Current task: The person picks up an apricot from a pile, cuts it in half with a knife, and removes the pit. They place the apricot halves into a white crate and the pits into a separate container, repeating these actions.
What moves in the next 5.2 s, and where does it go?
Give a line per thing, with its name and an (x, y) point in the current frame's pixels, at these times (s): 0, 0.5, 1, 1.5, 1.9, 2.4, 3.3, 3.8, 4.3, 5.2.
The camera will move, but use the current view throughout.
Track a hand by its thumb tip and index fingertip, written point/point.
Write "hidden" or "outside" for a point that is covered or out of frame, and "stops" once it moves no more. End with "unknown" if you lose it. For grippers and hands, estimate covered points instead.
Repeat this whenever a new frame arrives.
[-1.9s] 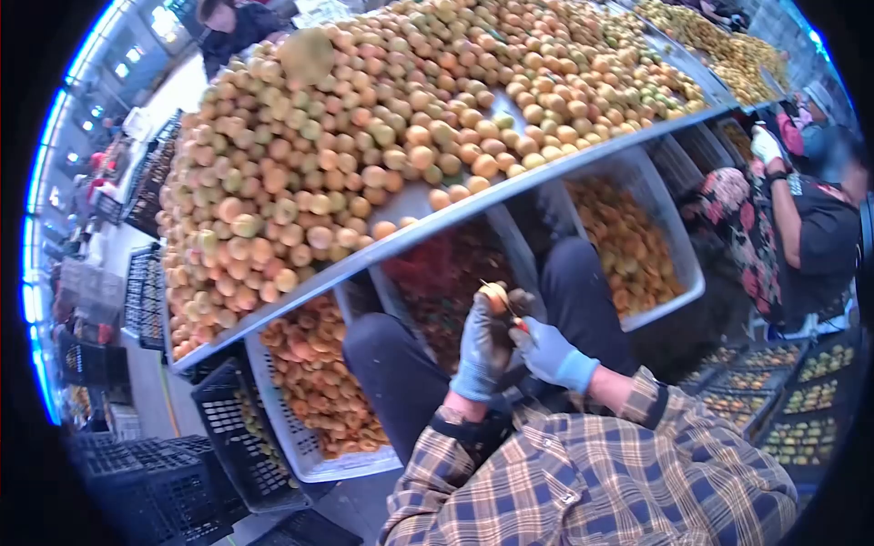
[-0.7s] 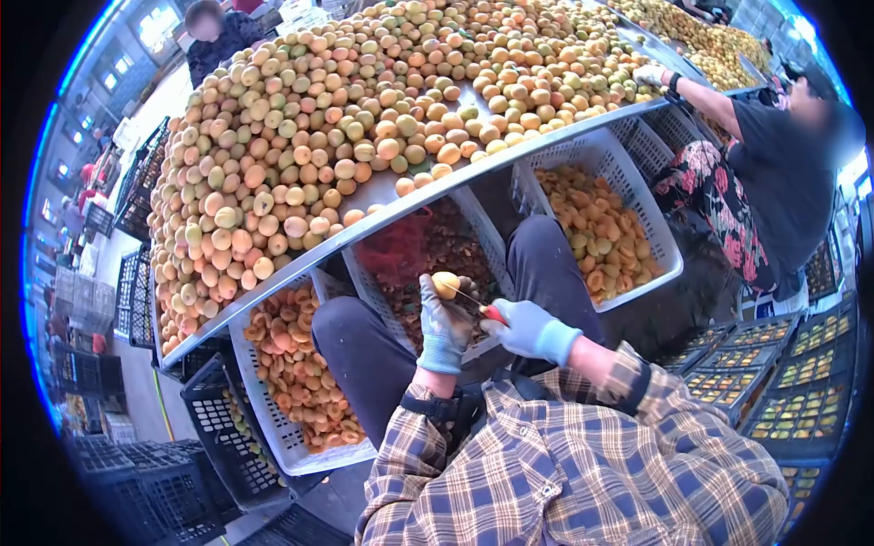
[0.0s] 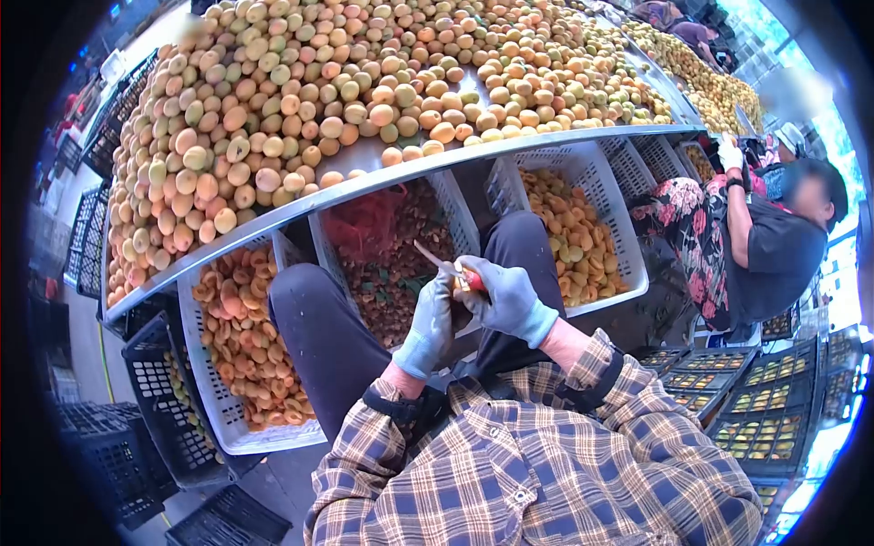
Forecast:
red-handled curved knife: (457, 273) (505, 222) (532, 208) (554, 236) (544, 237) (564, 239) (551, 265) (547, 242) (548, 217) (450, 241)
orange apricot: (459, 284) (456, 264) (457, 288) (479, 305) (476, 304) (483, 302) (480, 303) (474, 305) (467, 296) (336, 342)
left hand: (443, 262)/(468, 271) (416, 260)/(453, 258) (430, 258)/(469, 258) (457, 276)/(488, 285) (455, 282)/(485, 286) (456, 275)/(495, 284) (454, 277)/(487, 280) (453, 277)/(482, 287) (439, 268)/(481, 279) (306, 327)/(344, 310)
right hand: (456, 297)/(463, 261) (492, 237)/(474, 247) (509, 230)/(493, 223) (523, 232)/(504, 247) (517, 234)/(497, 247) (532, 230)/(514, 244) (516, 254)/(504, 258) (517, 238)/(503, 248) (520, 215)/(507, 233) (422, 265)/(415, 270)

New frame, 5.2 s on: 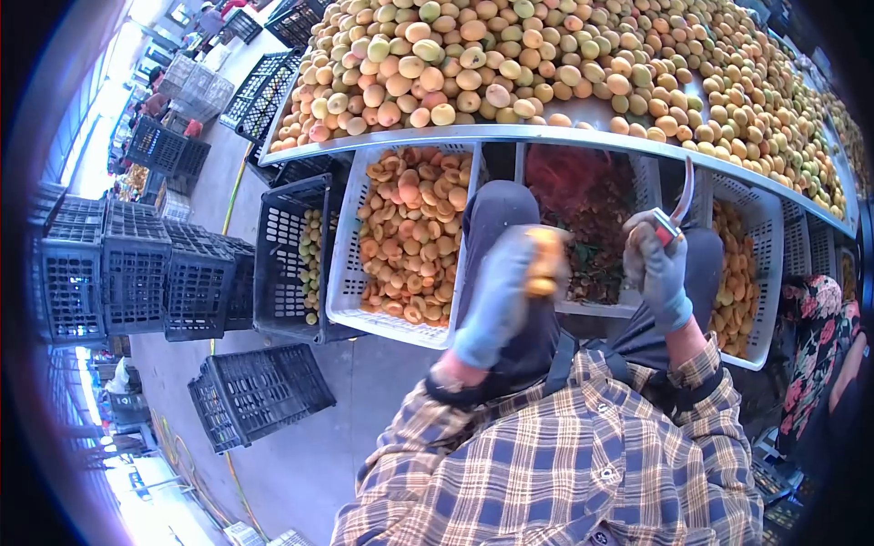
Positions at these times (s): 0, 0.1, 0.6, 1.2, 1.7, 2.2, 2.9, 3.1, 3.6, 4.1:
red-handled curved knife: (672, 222) (673, 218) (648, 222) (674, 216) (662, 274) (654, 266) (637, 269) (641, 246) (641, 258) (641, 266)
orange apricot: (542, 261) (443, 254) hidden hidden hidden hidden hidden hidden hidden hidden
peach-colored apricot: hidden hidden hidden (652, 154) (653, 237) (651, 252) (635, 235) (637, 234) (641, 240) (634, 240)
left hand: (525, 234)/(560, 237) (423, 234)/(456, 224) (570, 121)/(575, 118) (650, 159)/(653, 138) (652, 237)/(655, 218) (649, 247)/(654, 239) (629, 224)/(646, 227) (630, 223)/(644, 229) (633, 229)/(645, 232) (615, 222)/(643, 240)
right hand: (643, 231)/(631, 233) (643, 225)/(636, 224) (640, 229)/(637, 235) (671, 220)/(655, 219) (660, 283)/(650, 293) (650, 276)/(639, 290) (633, 273)/(628, 279) (638, 255)/(631, 265) (637, 269)/(633, 273) (637, 273)/(635, 275)

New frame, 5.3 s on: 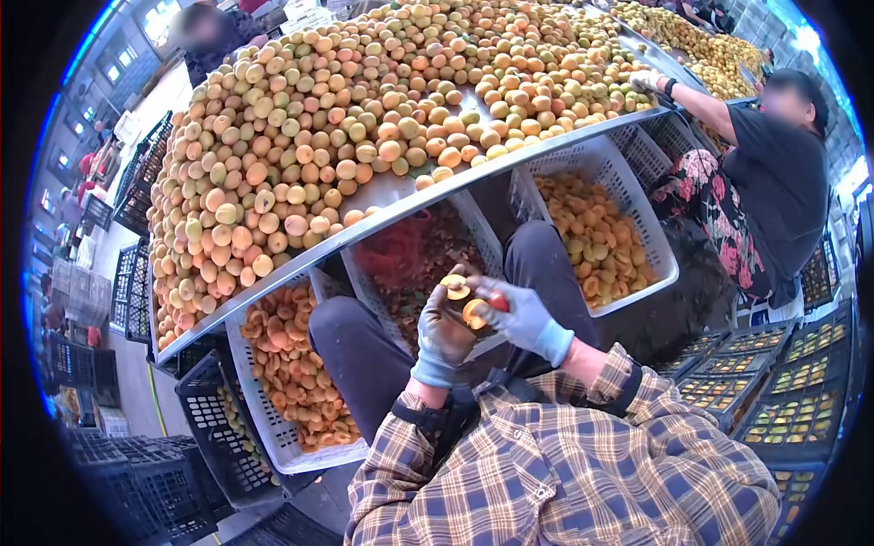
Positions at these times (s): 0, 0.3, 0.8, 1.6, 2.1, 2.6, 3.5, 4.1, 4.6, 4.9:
red-handled curved knife: (489, 293) (481, 278) (497, 266) (482, 269) (490, 249) (495, 255) (474, 284) (462, 291) (487, 290) (488, 301)
peach-colored apricot: (464, 300) (480, 320) (458, 305) hidden hidden hidden hidden hidden hidden hidden
yellow-orange apricot: (449, 157) (449, 157) (449, 157) (449, 157) (439, 143) (436, 221) (454, 295) (449, 296) stops
left hand: (437, 284)/(463, 268) (463, 291)/(488, 292) (438, 283)/(465, 269) (338, 372)/(314, 356) (463, 165)/(449, 139) (444, 228)/(433, 201) (457, 298)/(456, 277) (459, 298)/(449, 279) (432, 290)/(445, 271) (436, 289)/(448, 270)
right hand: (478, 307)/(473, 283) (481, 298)/(487, 277) (488, 277)/(486, 266) (473, 286)/(471, 289) (484, 259)/(483, 267) (494, 266)/(489, 276) (473, 295)/(466, 307) (470, 302)/(477, 293) (487, 299)/(485, 314) (488, 309)/(496, 318)

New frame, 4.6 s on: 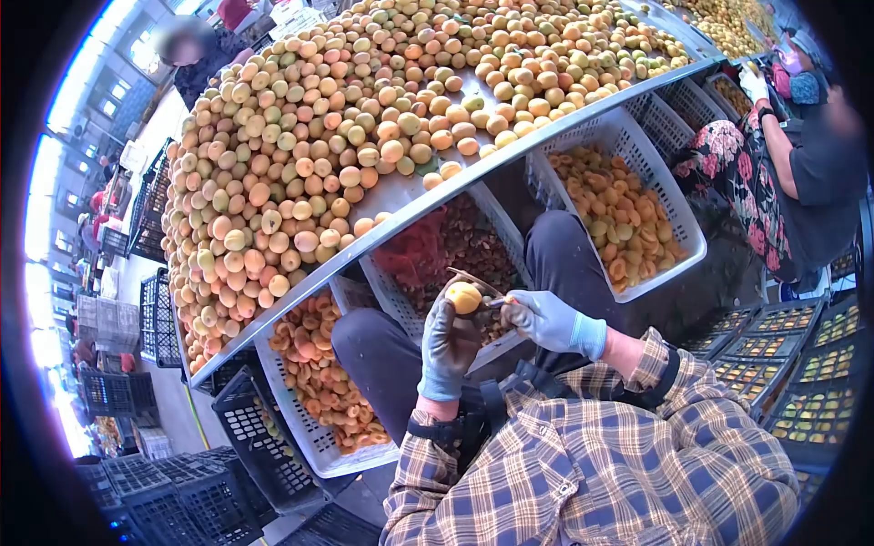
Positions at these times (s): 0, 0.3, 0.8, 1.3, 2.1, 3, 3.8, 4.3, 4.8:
red-handled curved knife: (504, 299) (506, 310) (492, 309) (489, 307) (472, 302) (502, 321) (477, 315) (487, 315) (480, 322)
yellow-orange apricot: (463, 298) (466, 298) (467, 297) (462, 293) (452, 289) (453, 295) (481, 323) (481, 326) (488, 330)
left hand: (446, 303)/(460, 279) (450, 303)/(462, 279) (455, 301)/(470, 279) (443, 294)/(463, 279) (450, 293)/(466, 283) (436, 301)/(470, 287) (462, 308)/(491, 301) stops
right hand: (504, 311)/(504, 323) (506, 321)/(516, 326) (492, 321)/(501, 326) (487, 316)/(498, 327) (473, 309)/(471, 318) (501, 336)/(501, 326) (491, 339)/(490, 306) (496, 338)/(502, 310) (499, 345)/(498, 307)

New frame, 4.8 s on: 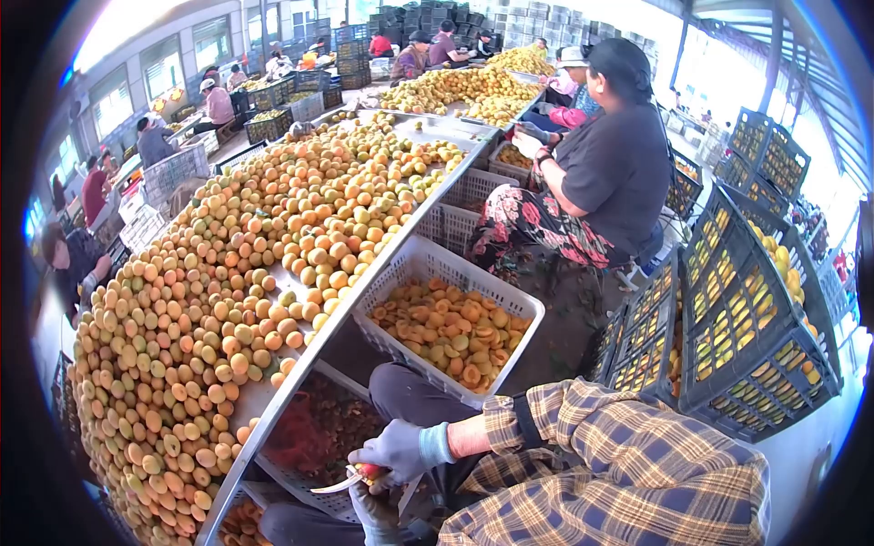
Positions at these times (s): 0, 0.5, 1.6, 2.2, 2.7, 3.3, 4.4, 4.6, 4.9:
red-handled curved knife: (354, 476) (348, 471) (355, 421) (358, 482) (360, 406) (353, 478) (345, 452) (345, 447) (341, 438)
yellow-orange apricot: (373, 479) (365, 481) (390, 481) (406, 494) (395, 487) (375, 488) hidden hidden hidden
left hand: (345, 472)/(369, 458) (342, 469)/(360, 454) (352, 465)/(387, 459) (361, 468)/(374, 454) (368, 462)/(400, 470) (331, 464)/(358, 460) (252, 420)/(223, 414) (254, 398)/(234, 392) (235, 410)/(222, 398)
right hand: (378, 487)/(362, 460) (363, 480)/(355, 464) (340, 442)/(331, 449) (342, 493)/(348, 492) (348, 414)/(354, 433) (364, 479)/(355, 464) (355, 459)/(356, 451) (356, 456)/(357, 448) (347, 448)/(350, 441)

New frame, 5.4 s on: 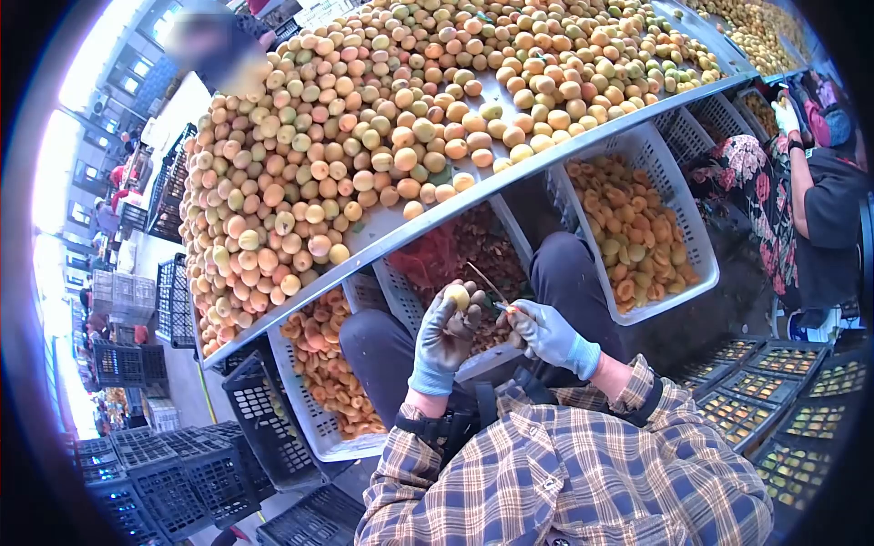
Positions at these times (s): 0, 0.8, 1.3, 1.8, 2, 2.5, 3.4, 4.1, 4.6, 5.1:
red-handled curved knife: (507, 304) (468, 331) (480, 319) (491, 308) (478, 342) (480, 335) (481, 328) (481, 338) (480, 342) (479, 349)
small yellow-green apricot: (456, 296) (436, 325) (474, 331) (461, 328) (458, 327) (460, 325) (468, 322) (457, 322) (449, 319) (456, 324)
left hand: (449, 300)/(456, 282) (427, 331)/(435, 308) (460, 330)/(476, 315) (455, 337)/(457, 306) (452, 335)/(456, 307) (453, 330)/(461, 315) (454, 319)/(476, 308) (443, 319)/(467, 312) (428, 313)/(464, 315) (429, 322)/(466, 318)
right hand: (512, 314)/(503, 325) (462, 354)/(467, 339) (483, 327)/(481, 314) (481, 333)/(482, 321) (481, 355)/(484, 359) (477, 346)/(485, 352) (478, 340)/(487, 344) (478, 349)/(487, 348) (480, 352)/(495, 352) (476, 358)/(489, 353)

